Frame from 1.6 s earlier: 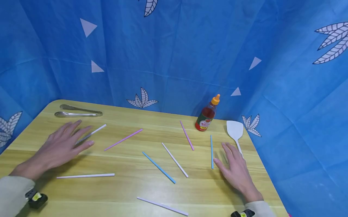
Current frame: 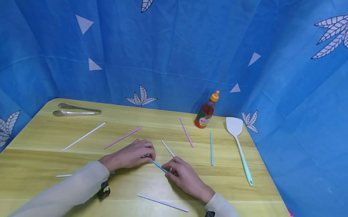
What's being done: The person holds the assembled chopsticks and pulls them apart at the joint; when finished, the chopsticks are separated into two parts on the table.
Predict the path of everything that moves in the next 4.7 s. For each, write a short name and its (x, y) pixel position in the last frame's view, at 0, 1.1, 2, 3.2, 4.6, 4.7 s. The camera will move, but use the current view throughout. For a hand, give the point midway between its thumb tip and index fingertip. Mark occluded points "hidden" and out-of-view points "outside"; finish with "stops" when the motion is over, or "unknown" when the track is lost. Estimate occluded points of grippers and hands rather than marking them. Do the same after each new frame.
blue chopstick tip half: (153, 162) (148, 161) (122, 152) (124, 158) stops
blue chopstick handle half: (165, 171) (167, 162) (192, 152) (154, 159) (156, 161) (156, 161)
left hand: (155, 161) (155, 161) (129, 153) (127, 158) stops
right hand: (165, 170) (163, 162) (186, 152) (154, 160) (200, 146) (205, 146)

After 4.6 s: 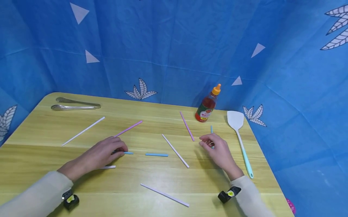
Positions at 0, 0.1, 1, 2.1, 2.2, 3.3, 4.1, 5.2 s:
blue chopstick tip half: (212, 130) (212, 130) (208, 132) (145, 156) (149, 154) (145, 156) (120, 153) (124, 158)
blue chopstick handle half: (213, 153) (213, 153) (215, 143) (169, 153) (169, 153) (151, 156) (162, 155) (151, 161)
left hand: (128, 152) (128, 153) (128, 153) (147, 148) (149, 150) (145, 156) (124, 153) (127, 157)
right hand: (201, 140) (206, 140) (219, 146) (167, 154) (165, 154) (154, 156) (163, 155) (152, 161)

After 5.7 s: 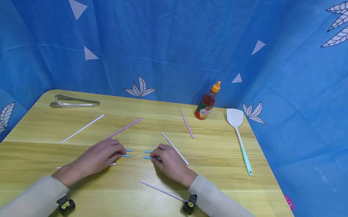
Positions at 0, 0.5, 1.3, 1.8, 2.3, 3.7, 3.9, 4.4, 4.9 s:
white chopstick tip half: (59, 168) (59, 168) (79, 168) (97, 168) (128, 167) (132, 159) (107, 155) (116, 157) (122, 161)
white chopstick handle half: (113, 165) (113, 165) (103, 165) (109, 167) (138, 165) (160, 159) (185, 155) (158, 162) (148, 164)
left hand: (125, 154) (125, 155) (95, 168) (100, 168) (131, 165) (132, 162) (113, 156) (120, 158) (125, 161)
right hand: (152, 158) (153, 158) (153, 157) (152, 157) (143, 160) (164, 161) (180, 155) (158, 162) (150, 164)

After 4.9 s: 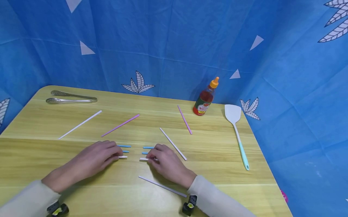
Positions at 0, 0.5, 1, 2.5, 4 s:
white chopstick tip half: (166, 136) (166, 136) (166, 136) (169, 137) (136, 157)
white chopstick handle half: (181, 153) (181, 153) (181, 153) (177, 151) (153, 154)
left hand: (123, 156) (123, 156) (122, 156) (122, 156) (138, 151)
right hand: (149, 159) (148, 160) (148, 160) (180, 151) (154, 154)

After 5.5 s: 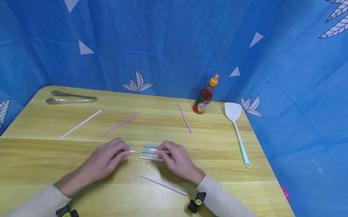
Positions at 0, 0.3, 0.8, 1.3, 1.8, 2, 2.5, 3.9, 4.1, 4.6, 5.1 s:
white chopstick tip half: (130, 151) (117, 149) (115, 161) (120, 162) stops
white chopstick handle half: (158, 151) (172, 149) (148, 164) (147, 166) (150, 167) (150, 167) (150, 167) (150, 164) (150, 164) stops
left hand: (131, 154) (121, 151) (118, 160) (121, 162) stops
right hand: (163, 150) (170, 149) (150, 164) (149, 167) (151, 162) (154, 159) (156, 158) (154, 164) (155, 164) (164, 176) (166, 184)

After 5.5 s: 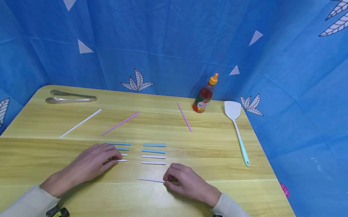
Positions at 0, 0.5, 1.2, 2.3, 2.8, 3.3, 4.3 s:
lavender chopstick tip half: (151, 180) (145, 172) (139, 162) (115, 155) (117, 164) (118, 166) (120, 168)
lavender chopstick handle half: (171, 183) (164, 172) (151, 162) (174, 151) (159, 166) (150, 170) (150, 170)
left hand: (122, 160) (124, 159) (141, 162) (122, 156) (120, 164) (120, 166) (121, 168)
right hand: (166, 181) (162, 171) (149, 163) (170, 152) (159, 167) (153, 170) (154, 169)

